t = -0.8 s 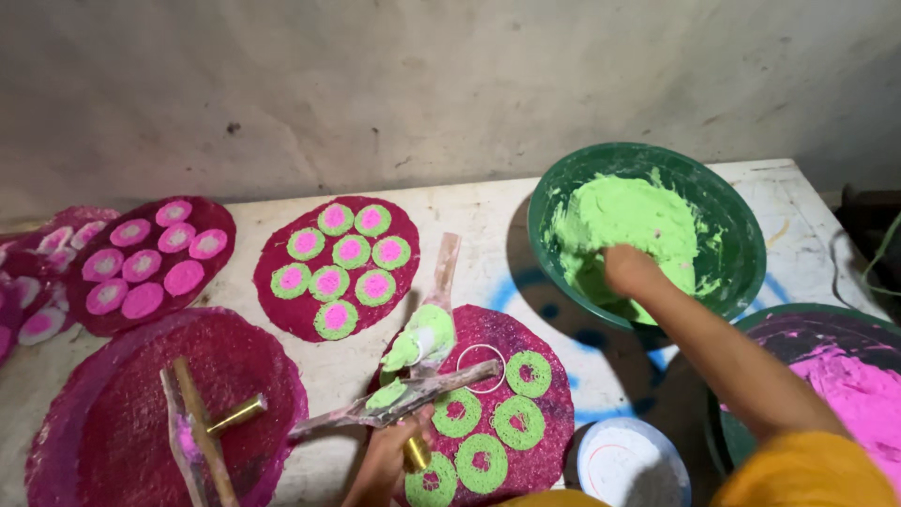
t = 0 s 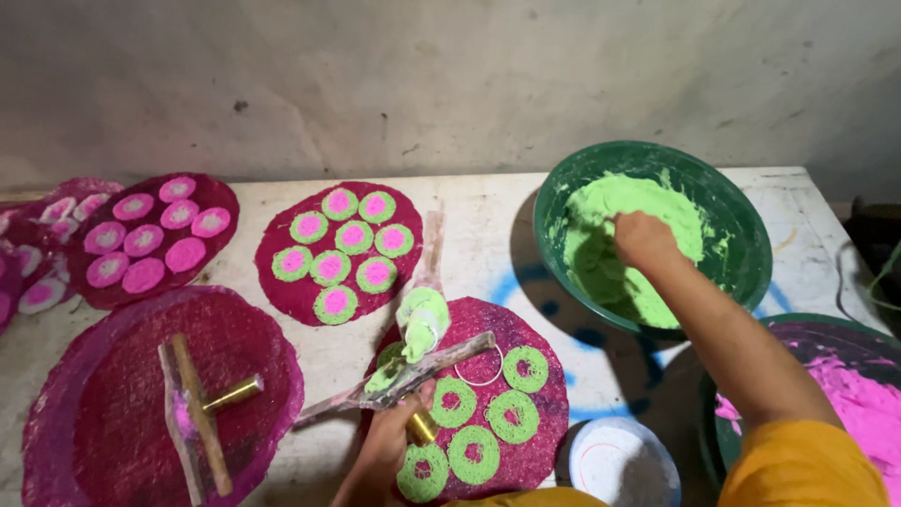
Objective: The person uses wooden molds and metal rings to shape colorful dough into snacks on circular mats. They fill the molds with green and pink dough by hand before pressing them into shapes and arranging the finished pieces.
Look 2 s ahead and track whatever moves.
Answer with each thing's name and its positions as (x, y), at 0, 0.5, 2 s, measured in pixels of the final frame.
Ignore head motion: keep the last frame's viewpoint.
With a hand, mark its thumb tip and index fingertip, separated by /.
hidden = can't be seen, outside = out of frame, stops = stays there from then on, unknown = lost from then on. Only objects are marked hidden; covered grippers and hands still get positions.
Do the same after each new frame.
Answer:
wooden dough press with brass nozzle and green dough: (403, 380) (388, 395) (362, 352)
left hand: (418, 392)/(431, 384) (404, 403)/(417, 398) (384, 361)/(380, 332)
right hand: (620, 235)/(619, 231) (619, 262)/(620, 263) (426, 383)/(401, 357)

